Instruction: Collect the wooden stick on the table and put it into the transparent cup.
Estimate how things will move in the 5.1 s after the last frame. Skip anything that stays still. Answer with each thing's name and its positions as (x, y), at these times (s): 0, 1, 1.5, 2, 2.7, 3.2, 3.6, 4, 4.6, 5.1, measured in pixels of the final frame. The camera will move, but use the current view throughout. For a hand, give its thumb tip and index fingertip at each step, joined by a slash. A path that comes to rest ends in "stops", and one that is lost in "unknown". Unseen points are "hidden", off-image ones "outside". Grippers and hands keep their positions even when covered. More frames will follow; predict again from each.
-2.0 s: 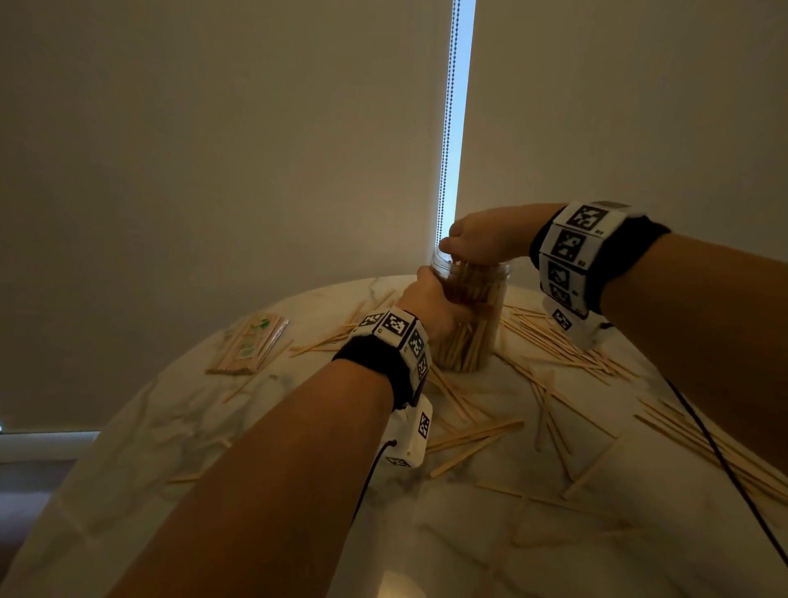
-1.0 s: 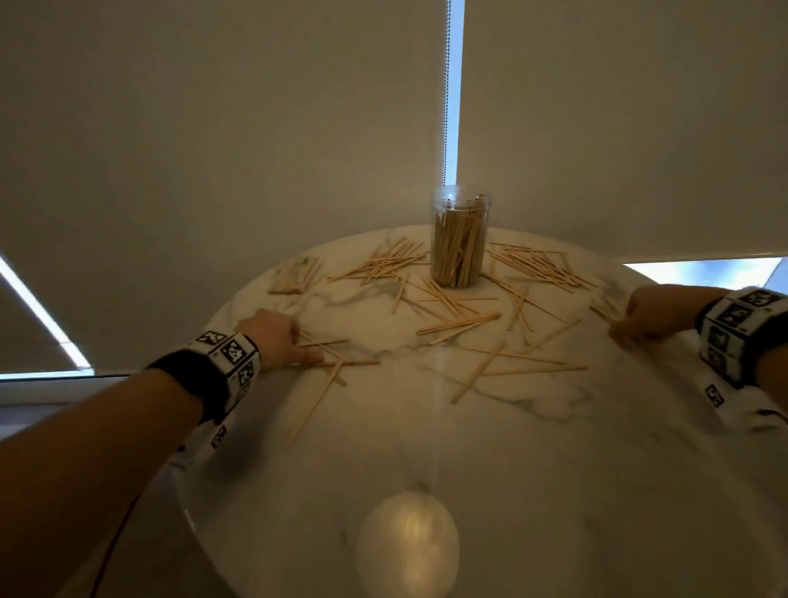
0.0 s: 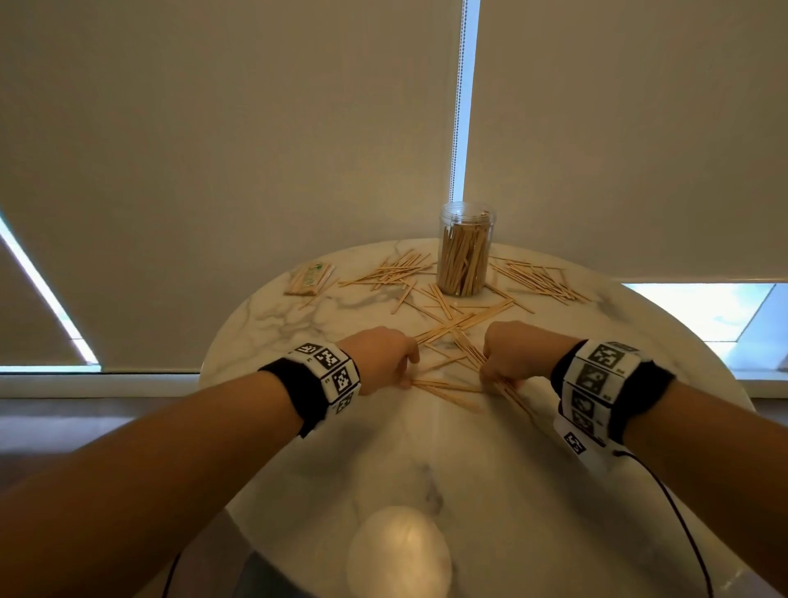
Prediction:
bundle of wooden sticks: (488, 371) (479, 291) (438, 292) (413, 345) (429, 339) (444, 291) (412, 287) (397, 289) (432, 297) (429, 279)
left hand: (413, 382)/(417, 358) (461, 279)/(453, 312) (441, 273)/(453, 298) (421, 383)/(403, 365) (426, 358)/(417, 359) (454, 277)/(466, 306) (423, 268)/(432, 292) (415, 266)/(419, 290) (442, 279)/(451, 305) (459, 268)/(445, 298)
right hand: (482, 376)/(498, 370) (482, 303)/(480, 306) (434, 310)/(438, 320) (499, 398)/(518, 390) (521, 393)/(536, 397) (467, 309)/(469, 317) (466, 336)/(475, 341) (496, 377)/(513, 385) (445, 338)/(456, 362) (453, 335)/(460, 334)

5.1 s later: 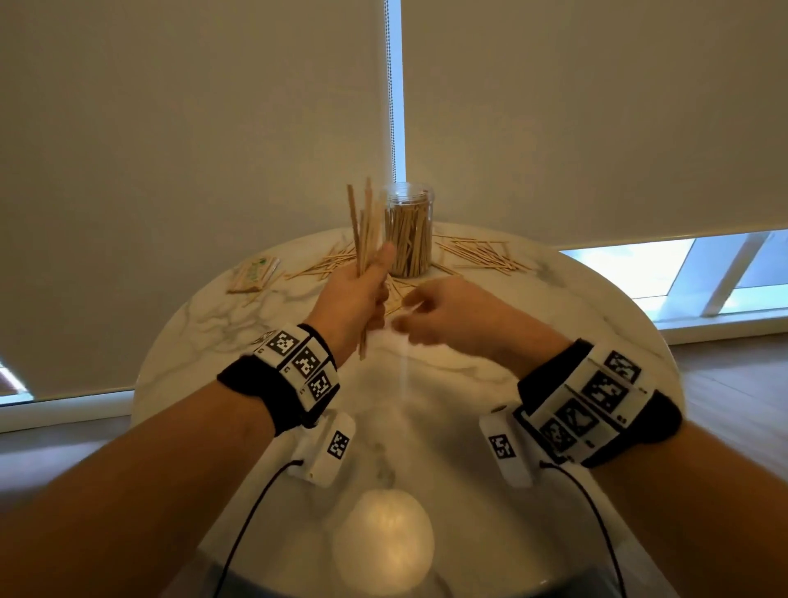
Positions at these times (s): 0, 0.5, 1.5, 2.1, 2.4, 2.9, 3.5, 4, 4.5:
bundle of wooden sticks: (366, 261) (414, 307) (420, 306) (418, 284) (413, 294) (403, 286) (425, 149) (405, 208) hidden
left hand: (392, 247)/(382, 278) (436, 322)/(415, 337) (459, 348)/(451, 308) (372, 240)/(399, 281) (413, 261)/(422, 291) (388, 258)/(391, 284) (423, 224)/(362, 199) (427, 222)/(382, 192) (426, 225)/(374, 189)
right hand: (392, 314)/(400, 312) (411, 268)/(419, 297) (409, 267)/(424, 302) (460, 249)/(471, 280) (425, 254)/(442, 293) (402, 250)/(426, 283) (429, 123)/(436, 141) (395, 197)/(400, 197) (405, 156)/(408, 171)

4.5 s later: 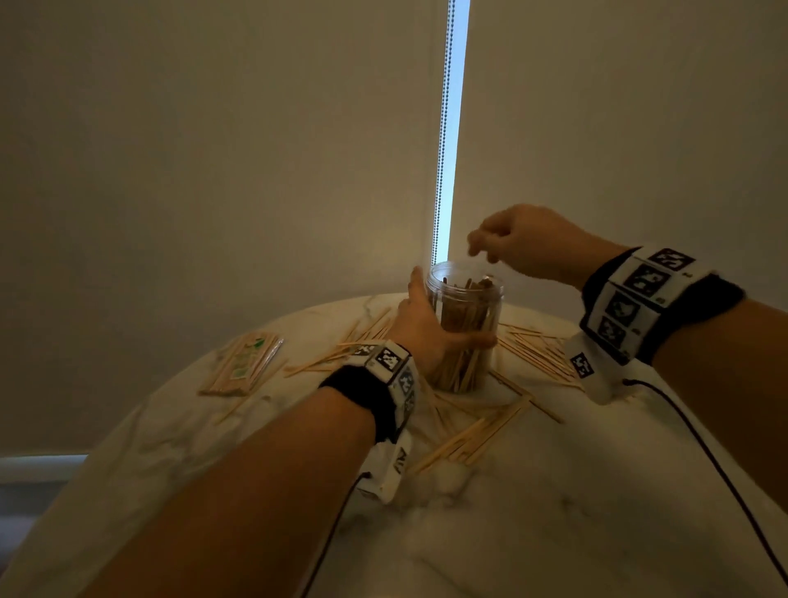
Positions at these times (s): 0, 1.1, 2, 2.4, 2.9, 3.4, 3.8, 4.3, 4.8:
bundle of wooden sticks: (353, 345) (388, 387) (341, 388) (472, 316) (510, 302) (547, 312) (586, 323) (395, 257) (316, 277)
left hand: (496, 333)/(418, 267) (383, 408)/(389, 385) (338, 382)/(336, 396) (440, 287)/(466, 316) (501, 292)/(533, 312) (527, 298)/(569, 342) (576, 306)/(578, 373) (369, 198)/(403, 245) (232, 207)/(276, 229)
right hand: (471, 232)/(472, 250) (532, 415)/(536, 408) (531, 421)/(542, 435) (481, 312)/(475, 318) (516, 289)/(505, 301) (546, 266)/(525, 276) (587, 215)/(591, 172) (433, 364)/(428, 382) (490, 391)/(498, 426)

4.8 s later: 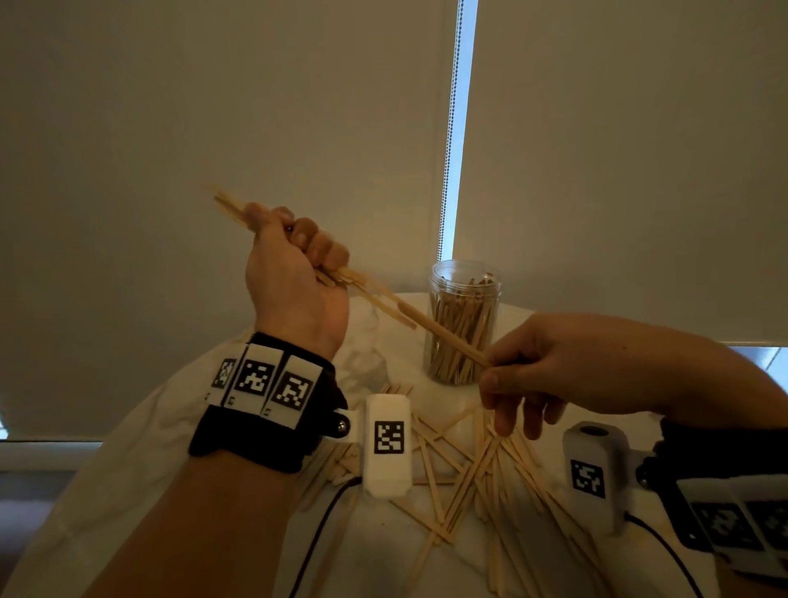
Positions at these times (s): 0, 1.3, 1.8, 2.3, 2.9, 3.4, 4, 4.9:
bundle of wooden sticks: (326, 265) (354, 254) (441, 283) (471, 325) (480, 286) (471, 294) (474, 282) (465, 300)
left hand: (255, 203)/(292, 223) (327, 189)/(363, 224) (484, 299)/(461, 325) (504, 370)/(490, 308) (419, 216)/(454, 263) (444, 265)/(450, 276) (457, 230)/(447, 253) (431, 246)/(451, 287)
right hand: (479, 371)/(485, 403) (410, 345)/(402, 346) (549, 196)/(533, 203) (470, 286)/(471, 329) (539, 237)/(538, 297) (521, 231)/(522, 282) (523, 246)/(531, 308) (494, 256)/(501, 305)

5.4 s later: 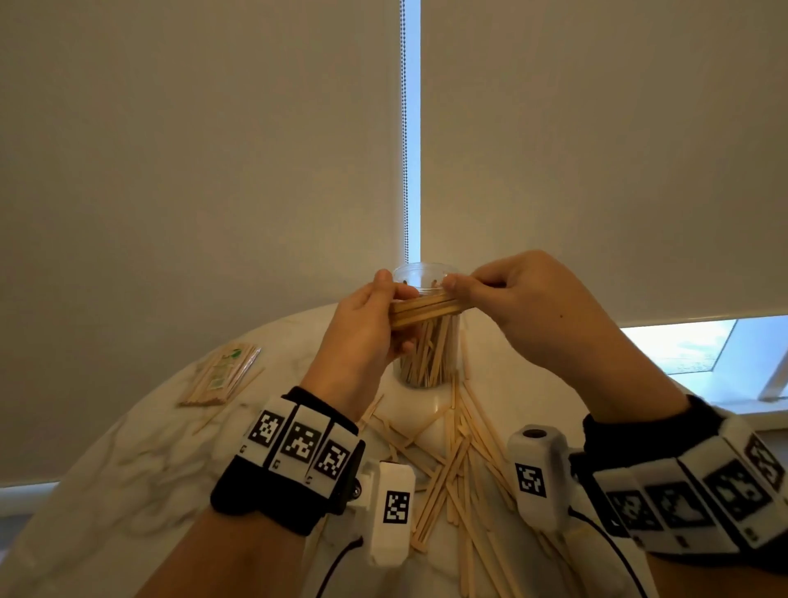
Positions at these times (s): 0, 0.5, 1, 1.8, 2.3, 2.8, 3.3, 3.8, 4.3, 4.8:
bundle of wooden sticks: (431, 306) (433, 260) (414, 292) hidden hidden hidden hidden hidden hidden hidden
bundle of wooden sticks: hidden hidden hidden (474, 458) (474, 458) (488, 464) (474, 405) (417, 337) (429, 291) (460, 310)
left hand: (384, 275)/(416, 297) (467, 297)/(377, 267) (460, 318)/(402, 273) (400, 346)/(366, 340) (363, 456)/(338, 445) (347, 447)/(339, 429) (346, 384)/(346, 406) (404, 300)/(444, 321) (455, 306)/(454, 328) (483, 322)/(463, 359)
right hand: (451, 268)/(461, 310) (436, 237)/(452, 252) (408, 259)/(418, 266) (453, 348)/(480, 360) (505, 420)/(520, 436) (480, 461)/(491, 470) (468, 405)/(471, 408) (410, 328)/(403, 337) (442, 250)/(441, 257) (478, 244)/(443, 217)

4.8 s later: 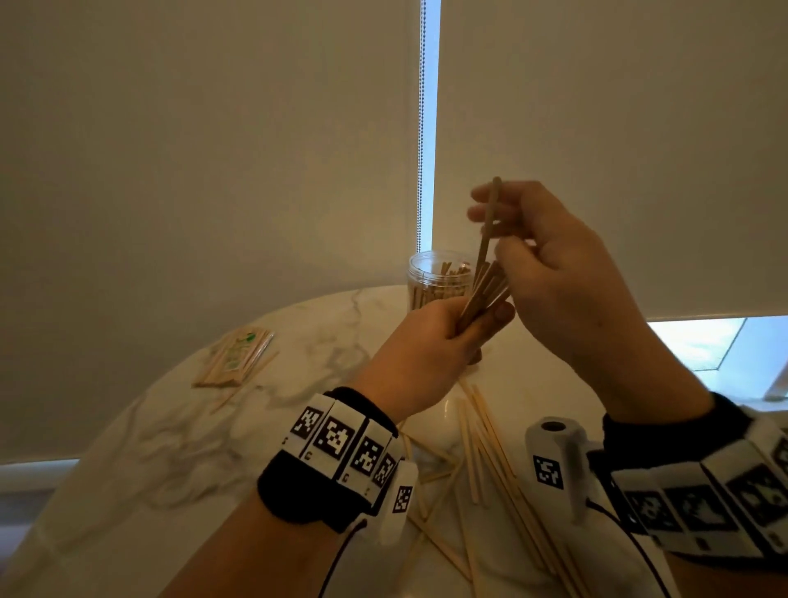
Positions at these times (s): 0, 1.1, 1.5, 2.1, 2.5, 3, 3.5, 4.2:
bundle of wooden sticks: (478, 298) (376, 264) (416, 256) (436, 321) (450, 319) (467, 317) (432, 300) (463, 258)
left hand: (507, 308)/(485, 344) (368, 219)/(380, 241) (424, 239)/(465, 247) (395, 233)/(445, 260) (455, 272)/(434, 308) (483, 262)/(474, 305) (412, 244)/(429, 288) (486, 285)/(400, 259)
right hand: (507, 228)/(472, 201) (409, 346)/(402, 345) (421, 285)/(417, 304) (440, 346)/(456, 364) (456, 332)/(459, 318) (461, 316)/(495, 331) (457, 258)/(461, 301) (469, 227)/(478, 247)

